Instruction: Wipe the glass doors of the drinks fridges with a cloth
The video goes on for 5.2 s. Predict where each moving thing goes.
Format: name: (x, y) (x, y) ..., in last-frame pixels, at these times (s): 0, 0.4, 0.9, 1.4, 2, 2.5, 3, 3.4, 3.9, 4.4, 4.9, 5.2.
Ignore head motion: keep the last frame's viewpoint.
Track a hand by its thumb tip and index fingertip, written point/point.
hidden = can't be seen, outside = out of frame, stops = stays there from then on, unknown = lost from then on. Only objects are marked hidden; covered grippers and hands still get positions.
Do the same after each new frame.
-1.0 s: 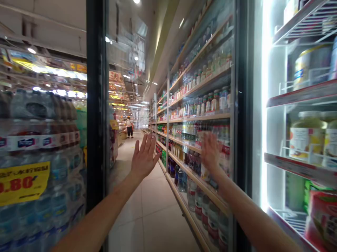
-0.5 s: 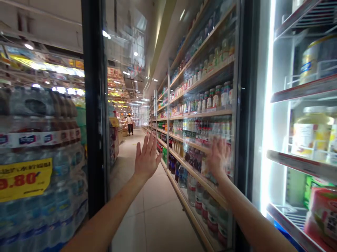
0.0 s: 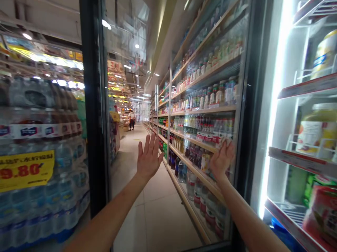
small grey cloth: (225, 146) (228, 152) (225, 162) (225, 175) (188, 149) (169, 116) (162, 81) (139, 81) (119, 91) (123, 150) (144, 177) (161, 151)
left hand: (162, 152)/(158, 138) (163, 156)/(159, 141) (166, 168)/(163, 155) (168, 174)/(166, 160) (164, 174)/(163, 161) (141, 154)/(139, 141) (132, 141)/(130, 127) (111, 133)/(105, 116) (94, 140)/(86, 121) (102, 165)/(101, 149) (130, 180)/(130, 164) (137, 180)/(136, 165)
right hand: (212, 152)/(216, 141) (214, 159)/(218, 149) (214, 168)/(219, 158) (216, 185)/(224, 175) (189, 156)/(185, 145) (173, 127)/(165, 119) (160, 103)/(154, 91) (141, 104)/(132, 92) (124, 110)/(115, 98) (132, 165)/(118, 159) (154, 178)/(144, 175) (164, 167)/(157, 160)

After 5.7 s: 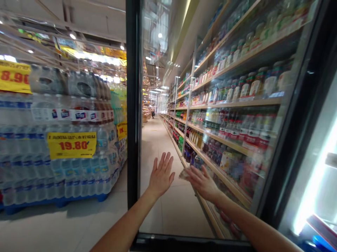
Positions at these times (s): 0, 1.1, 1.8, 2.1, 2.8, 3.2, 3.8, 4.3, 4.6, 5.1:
small grey cloth: (186, 174) (237, 153) (220, 153) (225, 149) (258, 142) (244, 140) (198, 145) (244, 131) (235, 131) (251, 119)
left hand: (174, 171)/(173, 158) (181, 169)/(179, 156) (181, 169)/(179, 156) (181, 169)/(179, 156) (180, 169)/(179, 156) (181, 169)/(179, 156) (179, 153)/(176, 140) stops
right hand: (195, 173)/(186, 170) (228, 162)/(234, 150) (218, 163)/(218, 151) (227, 159)/(227, 147) (246, 153)/(252, 143) (233, 151)/(236, 139) (204, 152)/(198, 143) (234, 141)/(236, 130) (241, 138)/(241, 127) (236, 127)/(239, 115)

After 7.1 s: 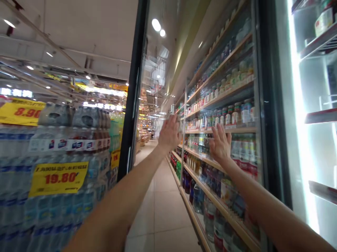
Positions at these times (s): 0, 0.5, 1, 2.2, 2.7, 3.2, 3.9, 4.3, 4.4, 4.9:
small grey cloth: (173, 122) (190, 148) (174, 133) (151, 157) (167, 174) (174, 136) (203, 128) (225, 140) (228, 145) (235, 192)
left hand: (180, 131)/(179, 122) (190, 154)/(196, 145) (182, 156)/(188, 145) (152, 172)/(156, 160) (164, 177)/(173, 167) (178, 149)/(183, 139) (208, 145)/(213, 135) (227, 158)/(232, 148) (230, 163)/(235, 153) (237, 196)/(244, 191)
right hand: (210, 137)/(213, 125) (210, 142)/(211, 131) (210, 143)/(210, 132) (197, 160)/(192, 148) (195, 164)/(190, 152) (206, 166)/(203, 153) (234, 168)/(232, 154) (244, 170)/(245, 156) (246, 171)/(248, 156) (256, 175)/(258, 161)

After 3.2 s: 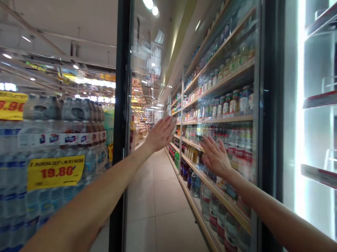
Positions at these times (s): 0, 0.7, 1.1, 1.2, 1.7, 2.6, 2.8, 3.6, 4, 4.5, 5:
small grey cloth: (170, 125) (200, 117) (223, 129) (225, 134) (231, 178) (190, 152) (188, 183) (157, 188) (152, 179) (141, 129) (169, 125)
left hand: (174, 139)/(179, 128) (205, 134)/(210, 124) (224, 147)/(229, 136) (227, 151)/(232, 141) (232, 182)/(239, 177) (192, 173)/(198, 163) (187, 188)/(195, 179) (157, 193)/(163, 182) (153, 179)/(156, 167) (156, 141)/(151, 128) (173, 134)/(173, 121)
right hand: (203, 155)/(200, 143) (230, 156)/(229, 142) (241, 157)/(242, 143) (242, 158)/(245, 144) (251, 161)/(255, 148) (215, 171)/(215, 157) (205, 175)/(204, 161) (182, 182)/(179, 169) (189, 179)/(185, 166) (201, 167)/(200, 152) (217, 151)/(222, 138)

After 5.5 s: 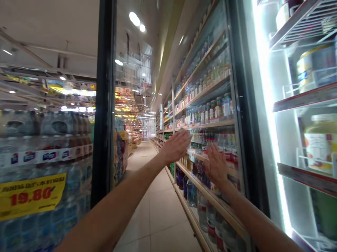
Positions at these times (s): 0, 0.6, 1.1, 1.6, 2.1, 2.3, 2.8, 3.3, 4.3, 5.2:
small grey cloth: (184, 137) (156, 171) (147, 207) (158, 177) (181, 172) (181, 164) (192, 167) (206, 167) (173, 161) (161, 145)
left hand: (183, 143)/(188, 131) (156, 197)/(165, 186) (142, 213)/(151, 203) (158, 197)/(166, 186) (180, 187)/(186, 177) (183, 183)/(189, 172) (192, 180)/(198, 169) (205, 180)/(212, 171) (167, 174)/(162, 156) (143, 161)/(137, 145)
right hand: (206, 159)/(207, 146) (203, 183)/(203, 168) (177, 197)/(172, 182) (188, 197)/(184, 182) (205, 195)/(202, 180) (209, 194)/(206, 179) (214, 189)/(212, 174) (225, 190)/(225, 175) (181, 173)/(176, 163) (166, 157)/(161, 147)

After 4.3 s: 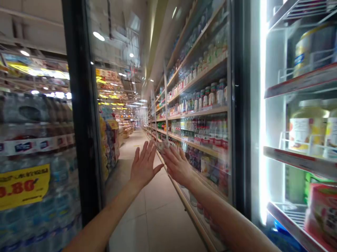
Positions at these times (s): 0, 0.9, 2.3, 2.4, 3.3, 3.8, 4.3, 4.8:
small grey cloth: (167, 147) (154, 131) (215, 94) (202, 83) (135, 80) (114, 180) (126, 202) (172, 179)
left hand: (161, 160)/(155, 143) (135, 148)/(128, 132) (122, 135)/(116, 120) (123, 134)/(116, 120) (114, 140)/(101, 122) (93, 201)/(91, 182) (113, 230)/(113, 213) (151, 200)/(145, 185)
right hand: (175, 159)/(169, 150) (159, 144)/(154, 134) (199, 99)/(201, 90) (190, 96)/(192, 86) (136, 90)/(135, 84) (122, 200)/(110, 197) (141, 208)/(131, 201) (171, 194)/(166, 182)

